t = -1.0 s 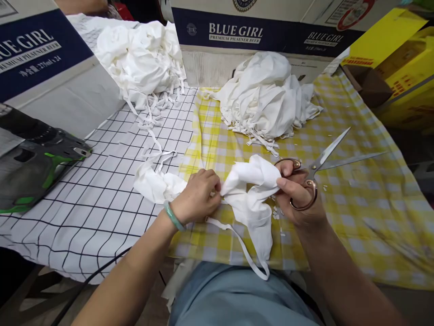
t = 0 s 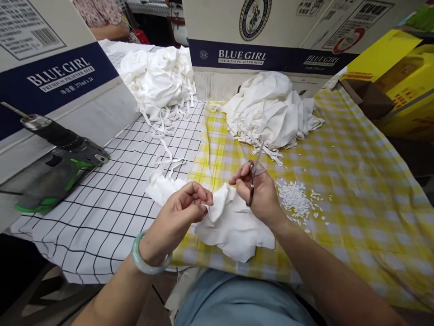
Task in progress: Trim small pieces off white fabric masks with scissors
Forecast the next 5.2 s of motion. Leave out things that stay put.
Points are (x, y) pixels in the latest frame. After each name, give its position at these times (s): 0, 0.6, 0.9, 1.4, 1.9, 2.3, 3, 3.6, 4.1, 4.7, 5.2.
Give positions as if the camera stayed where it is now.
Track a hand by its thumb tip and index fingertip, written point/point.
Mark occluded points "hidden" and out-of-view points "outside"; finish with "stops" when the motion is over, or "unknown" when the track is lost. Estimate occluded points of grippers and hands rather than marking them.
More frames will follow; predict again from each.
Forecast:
metal scissors with copper handles: (253, 172) (254, 184) (270, 186) (247, 185) (259, 211) (261, 213) (263, 213) (303, 218) (248, 221) (262, 163) (222, 178)
white fabric mask: (232, 223) (239, 228) (246, 219) (244, 232) (241, 238) (245, 240) (248, 241) (243, 219) (236, 222) (270, 94) (270, 94)
white fabric mask: (165, 189) (165, 189) (165, 189) (165, 189) (165, 189) (165, 189) (165, 189) (165, 189) (165, 189) (165, 189) (197, 196)
left hand: (211, 201)/(203, 202) (216, 211)/(226, 221) (230, 213)/(247, 227) (245, 207)/(251, 218) (241, 197)/(250, 208) (248, 203)/(256, 217) (254, 205)/(265, 213) (284, 212)/(284, 226) (230, 226)/(245, 219) (250, 190)/(251, 169) (187, 189)/(189, 189)
right hand: (230, 187)/(241, 181) (236, 197)/(242, 187) (240, 202)/(250, 190) (228, 206)/(235, 196) (247, 228)/(263, 215) (247, 232)/(269, 224) (250, 224)/(274, 226) (288, 220)/(311, 234) (258, 224)/(254, 219) (254, 171)/(258, 172) (211, 192)/(217, 181)

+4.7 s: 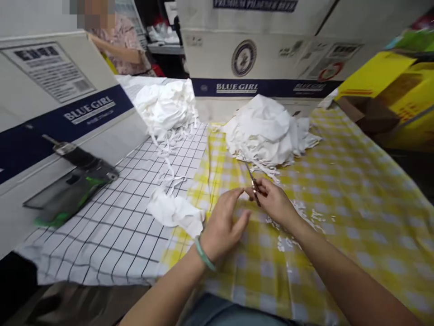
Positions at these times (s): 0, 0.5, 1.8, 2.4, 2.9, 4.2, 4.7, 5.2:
metal scissors with copper handles: (253, 182) (215, 197) (239, 184) (225, 197) (258, 234) (281, 242) (307, 239) (246, 231)
white fabric mask: (176, 212) (196, 214) (228, 203) (220, 202) (219, 217) (234, 212) (240, 214) (229, 219)
left hand: (241, 210)/(241, 189) (182, 208)/(184, 208) (211, 249)/(208, 252) (207, 237)/(217, 245) (242, 220)/(251, 235) (273, 225)/(274, 239) (294, 237)/(296, 249) (206, 225)/(215, 222)
right hand: (246, 190)/(251, 191) (204, 211)/(211, 200) (226, 195)/(233, 184) (211, 225)/(216, 212) (247, 246)/(259, 238) (271, 250)/(295, 264) (295, 249)/(309, 260) (231, 238)/(240, 227)

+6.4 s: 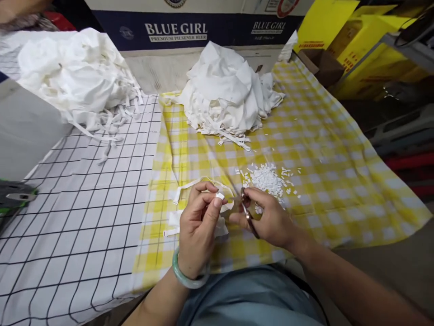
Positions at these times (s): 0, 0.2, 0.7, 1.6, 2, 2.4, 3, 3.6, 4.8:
metal scissors with copper handles: (245, 210) (240, 196) (250, 206) (253, 205) (253, 205) (263, 206) (260, 208) (253, 70) (229, 191)
white fabric mask: (210, 219) (225, 216) (205, 213) (212, 210) (214, 209) (223, 208) (211, 216) (211, 89) (211, 89)
left hand: (218, 199)/(226, 206) (224, 199)/(235, 205) (227, 193)/(236, 202) (236, 198)/(242, 207) (238, 198)/(243, 210) (249, 196)/(255, 208) (209, 225)/(197, 210) (212, 109)/(205, 102) (237, 178)/(226, 192)
right hand: (227, 220)/(238, 210) (219, 210)/(222, 205) (236, 225)/(256, 218) (240, 223)/(261, 222) (239, 222)/(261, 222) (250, 219)/(271, 227) (239, 225)/(243, 198) (242, 99)/(245, 93) (253, 220)/(249, 196)

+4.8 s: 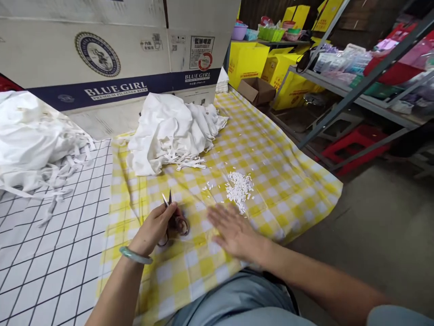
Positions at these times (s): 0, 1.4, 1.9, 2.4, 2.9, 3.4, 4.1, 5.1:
metal scissors with copper handles: (170, 214) hidden hidden hidden (210, 221) stops
stack of white fabric masks: hidden outside outside (15, 253) (19, 285) (43, 267) stops
white fabric mask: hidden hidden hidden hidden hidden hidden outside (106, 245)
left hand: (185, 199)/(182, 214) (13, 160)/(2, 161) outside outside (77, 226)/(77, 214) (91, 231)/(72, 219) (20, 246)/(76, 216) (98, 290)/(110, 306)
right hand: (216, 232)/(209, 210) (15, 143)/(20, 133) outside outside (91, 215)/(85, 207) (153, 145)/(149, 146) (21, 323)/(36, 313) (127, 238)/(124, 238)

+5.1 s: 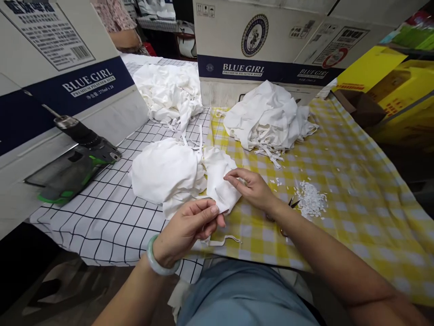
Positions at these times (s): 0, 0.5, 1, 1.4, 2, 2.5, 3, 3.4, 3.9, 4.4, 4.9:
metal scissors with copper handles: (289, 208) (289, 208) (289, 208) (289, 208) (293, 211) (299, 214) (301, 213) (292, 184) (307, 192) (302, 198) (299, 205)
white fabric mask: (221, 179) (233, 183) (219, 179) (215, 185) (227, 185) (228, 198) (229, 198) (234, 194) (240, 188) stops
left hand: (223, 204)/(221, 219) (221, 183)/(221, 201) (251, 179)/(249, 179) (251, 181)/(248, 181) (263, 191)/(264, 197) (283, 223)/(279, 236) (289, 229)/(283, 241) (284, 209)/(282, 217) (279, 194)/(286, 203) (275, 190)/(282, 201) (279, 194)/(279, 208)
right hand: (228, 183)/(223, 182) (202, 217)/(198, 216) (271, 210)/(272, 192) (250, 256)/(251, 220) (290, 221)/(293, 223) (301, 234)/(300, 234) (298, 228)/(300, 229) (285, 206)/(282, 196) (287, 194)/(282, 193) (269, 205)/(276, 201) (277, 220)/(289, 220)

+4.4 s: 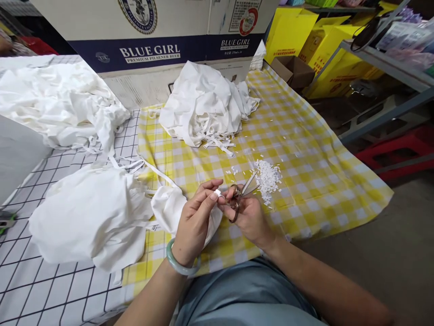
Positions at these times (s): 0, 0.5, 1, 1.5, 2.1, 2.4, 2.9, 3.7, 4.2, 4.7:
metal scissors with copper handles: (240, 196) (242, 198) (248, 195) (249, 195) (260, 194) (272, 186) (230, 208) (197, 182) (200, 185) (203, 204)
white fabric mask: (171, 209) (178, 204) (185, 201) (186, 201) (192, 200) (189, 202) (197, 221) (181, 203) (188, 209) (188, 211)
left hand: (216, 193)/(225, 202) (223, 194)/(228, 209) (230, 194)/(234, 210) (231, 195)/(238, 207) (243, 193)/(249, 206) (244, 193)/(248, 207) (175, 190)/(187, 184) (181, 207)/(200, 212) (190, 206)/(203, 215) (192, 195)/(203, 206)
right hand: (217, 209)/(226, 200) (233, 219)/(245, 212) (235, 223)/(253, 218) (234, 219)/(253, 218) (246, 209)/(265, 217) (255, 208)/(261, 208) (224, 219)/(231, 214) (191, 188)/(200, 177) (197, 194)/(205, 181) (200, 224)/(210, 208)

